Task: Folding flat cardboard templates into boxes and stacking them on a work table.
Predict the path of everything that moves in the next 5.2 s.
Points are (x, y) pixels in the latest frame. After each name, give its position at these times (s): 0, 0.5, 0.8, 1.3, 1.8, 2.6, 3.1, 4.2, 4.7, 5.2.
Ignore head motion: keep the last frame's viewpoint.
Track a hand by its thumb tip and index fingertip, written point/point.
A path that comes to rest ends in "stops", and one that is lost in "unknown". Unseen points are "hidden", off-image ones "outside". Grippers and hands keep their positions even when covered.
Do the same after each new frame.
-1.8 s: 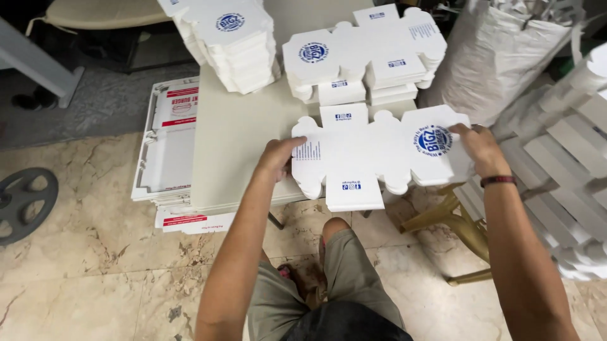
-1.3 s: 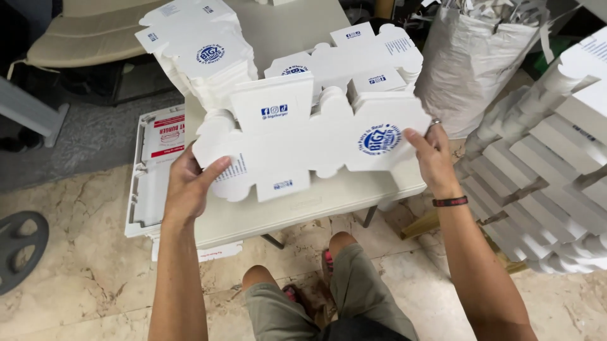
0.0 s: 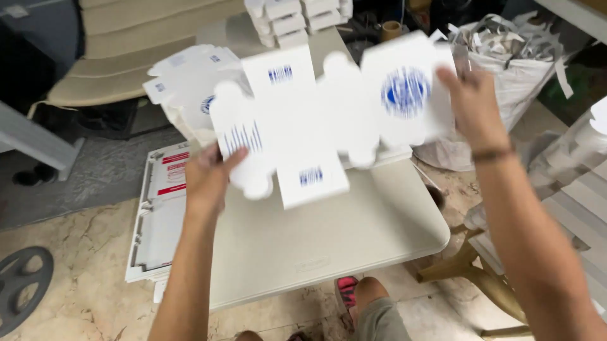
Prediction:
bundle of white box templates with blue logo: (332, 118) (346, 101) (346, 108) stops
bundle of white box templates with blue logo: (193, 81) (193, 81) (193, 81) (193, 81) (193, 81) (192, 88) (191, 89) (209, 280) (241, 300) (250, 251)
left hand: (245, 151)/(237, 135) (282, 112)/(278, 110) (279, 116)/(273, 127) (288, 113)/(277, 128) (215, 122)/(200, 121) (210, 118)/(194, 112) (199, 120)/(187, 114) outside outside (171, 309)/(143, 302)
right hand: (439, 71)/(452, 89) (420, 56)/(431, 56) (424, 59)/(439, 84) (405, 66)/(424, 86) (401, 161)/(399, 148) (221, 95)/(242, 85) (216, 85)/(229, 79) outside/(236, 336) (271, 240)/(283, 210) (314, 208)/(315, 182)

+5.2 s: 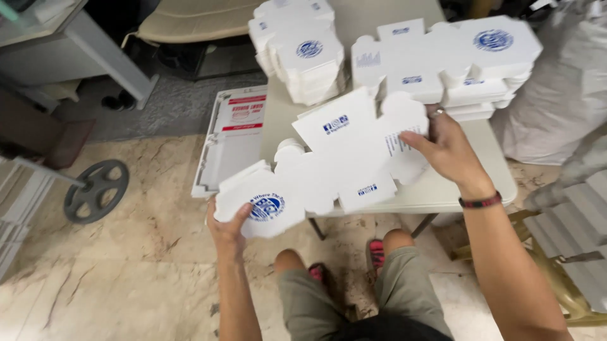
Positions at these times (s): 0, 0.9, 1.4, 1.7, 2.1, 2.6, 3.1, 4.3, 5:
bundle of white box templates with blue logo: (327, 170) (341, 139) (337, 142) (349, 139) (403, 289) (349, 301) (364, 337) (363, 315) (349, 317)
left hand: (256, 202)/(234, 193) (278, 166)/(247, 142) (276, 169)/(252, 149) (302, 177)/(290, 179) (289, 297)/(302, 265) (279, 331)/(292, 312) (268, 313)/(251, 297) (284, 256)/(299, 282) (267, 270)/(282, 291)
right hand: (400, 136)/(405, 114) (422, 119)/(433, 78) (407, 124)/(414, 101) (411, 121)/(440, 110) (456, 212)/(470, 166) (369, 234)/(355, 227) (300, 288)/(334, 267) (312, 296)/(318, 273) (402, 336)/(377, 317)

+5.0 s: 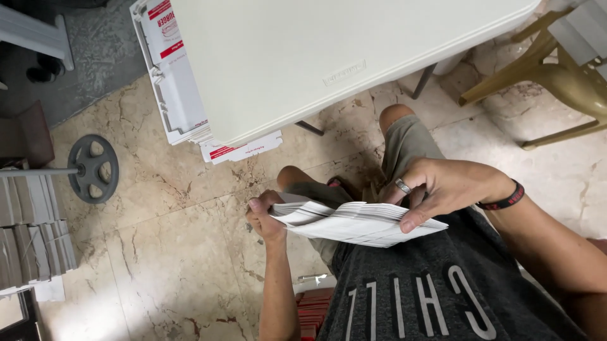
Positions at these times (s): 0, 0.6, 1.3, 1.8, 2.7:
bundle of white box templates with blue logo: (349, 223) (347, 235) (350, 225) (354, 210) (356, 201)
left hand: (254, 203)/(281, 213) (250, 218)/(291, 222) (247, 207)/(278, 222) (244, 193)/(270, 210) (246, 180)/(272, 202)
right hand: (404, 233)/(375, 218) (409, 246)/(382, 233) (392, 240)/(365, 215) (386, 208)/(363, 190) (382, 199)/(356, 172)

